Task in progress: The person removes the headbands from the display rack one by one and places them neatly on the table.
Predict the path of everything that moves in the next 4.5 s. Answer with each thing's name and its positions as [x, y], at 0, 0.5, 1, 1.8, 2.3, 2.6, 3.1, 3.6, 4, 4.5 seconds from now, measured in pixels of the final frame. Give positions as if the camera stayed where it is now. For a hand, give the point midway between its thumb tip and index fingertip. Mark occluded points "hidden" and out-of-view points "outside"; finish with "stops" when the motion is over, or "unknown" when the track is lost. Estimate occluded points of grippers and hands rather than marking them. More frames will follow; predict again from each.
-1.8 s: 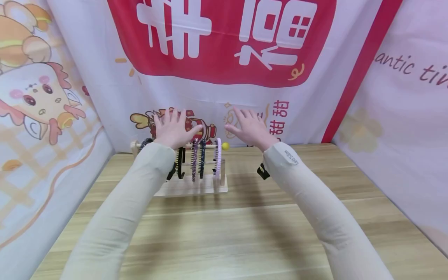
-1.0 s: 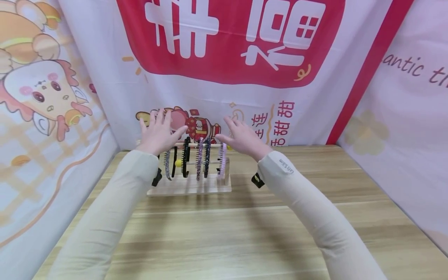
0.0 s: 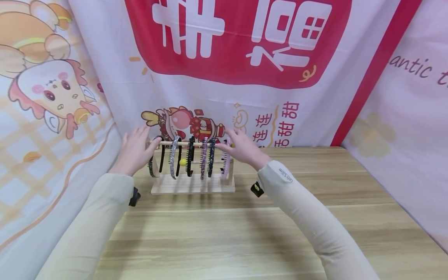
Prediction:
light pink toothed headband: [227, 159] [227, 158] [229, 157] [235, 151] [236, 151] [235, 151] [240, 148] [248, 144] [254, 143] [259, 146]
right hand: [217, 137] [217, 142] [219, 140] [225, 129] [225, 130] [224, 131] [230, 126] [240, 121] [249, 121] [257, 126]

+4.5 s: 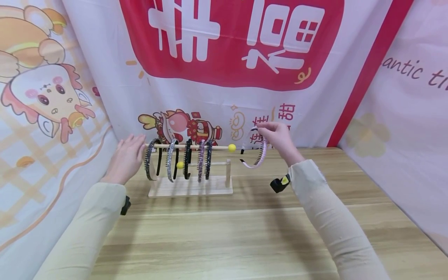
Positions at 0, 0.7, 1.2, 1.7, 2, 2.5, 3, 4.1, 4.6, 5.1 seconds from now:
light pink toothed headband: [255, 148] [260, 156] [260, 162] [257, 166] [256, 168] [254, 172] [251, 173] stops
right hand: [254, 128] [260, 139] [261, 147] [262, 154] [262, 160] [261, 168] [259, 175] [257, 175] [256, 156] [247, 141]

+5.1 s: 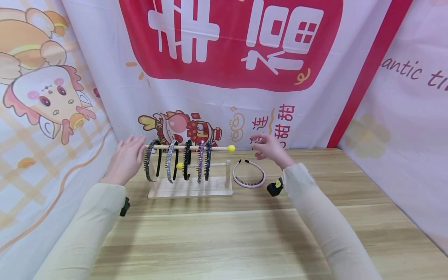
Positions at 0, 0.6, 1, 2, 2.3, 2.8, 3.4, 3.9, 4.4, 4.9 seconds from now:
dark speckled toothed headband: [208, 160] [208, 160] [208, 160] [208, 161] [210, 160] [216, 156] [224, 151] [233, 145] [245, 140] [257, 138]
right hand: [246, 142] [228, 135] [217, 139] [202, 149] [203, 148] [211, 141] [222, 135] [235, 129] [248, 125] [263, 124]

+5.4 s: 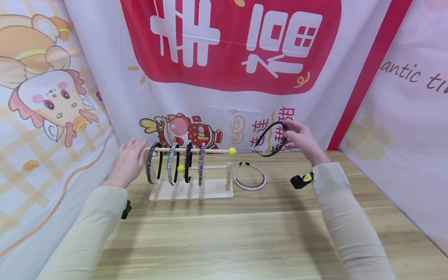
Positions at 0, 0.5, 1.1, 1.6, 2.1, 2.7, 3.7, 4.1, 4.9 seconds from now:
dark speckled toothed headband: [272, 139] [281, 145] [289, 157] [287, 167] [285, 173] stops
right hand: [279, 127] [289, 136] [296, 149] [293, 159] [291, 178] [287, 185] [283, 164] [273, 151] [244, 138]

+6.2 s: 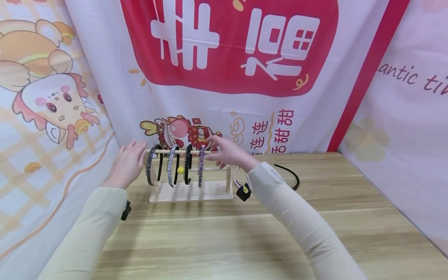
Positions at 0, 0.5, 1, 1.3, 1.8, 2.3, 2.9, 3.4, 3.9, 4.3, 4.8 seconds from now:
purple patterned toothed headband: [201, 166] [201, 166] [202, 165] [206, 162] [207, 159] [211, 156] [224, 150] [234, 143] [251, 137] [266, 136] [282, 137]
right hand: [202, 150] [194, 154] [193, 154] [195, 154] [197, 152] [203, 146] [216, 136] [231, 130] [249, 124] [266, 123] [284, 124]

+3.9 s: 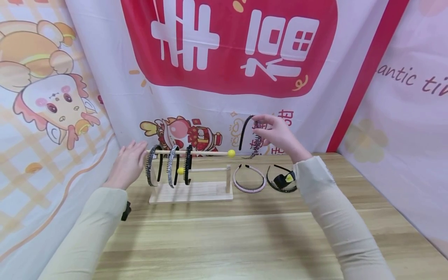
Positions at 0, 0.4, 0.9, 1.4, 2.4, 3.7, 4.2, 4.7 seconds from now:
purple patterned toothed headband: [251, 138] [266, 137] [282, 137] [293, 143] [310, 158] [315, 177] stops
right hand: [249, 125] [265, 124] [283, 125] [297, 131] [316, 149] [318, 186] [314, 183] [304, 161]

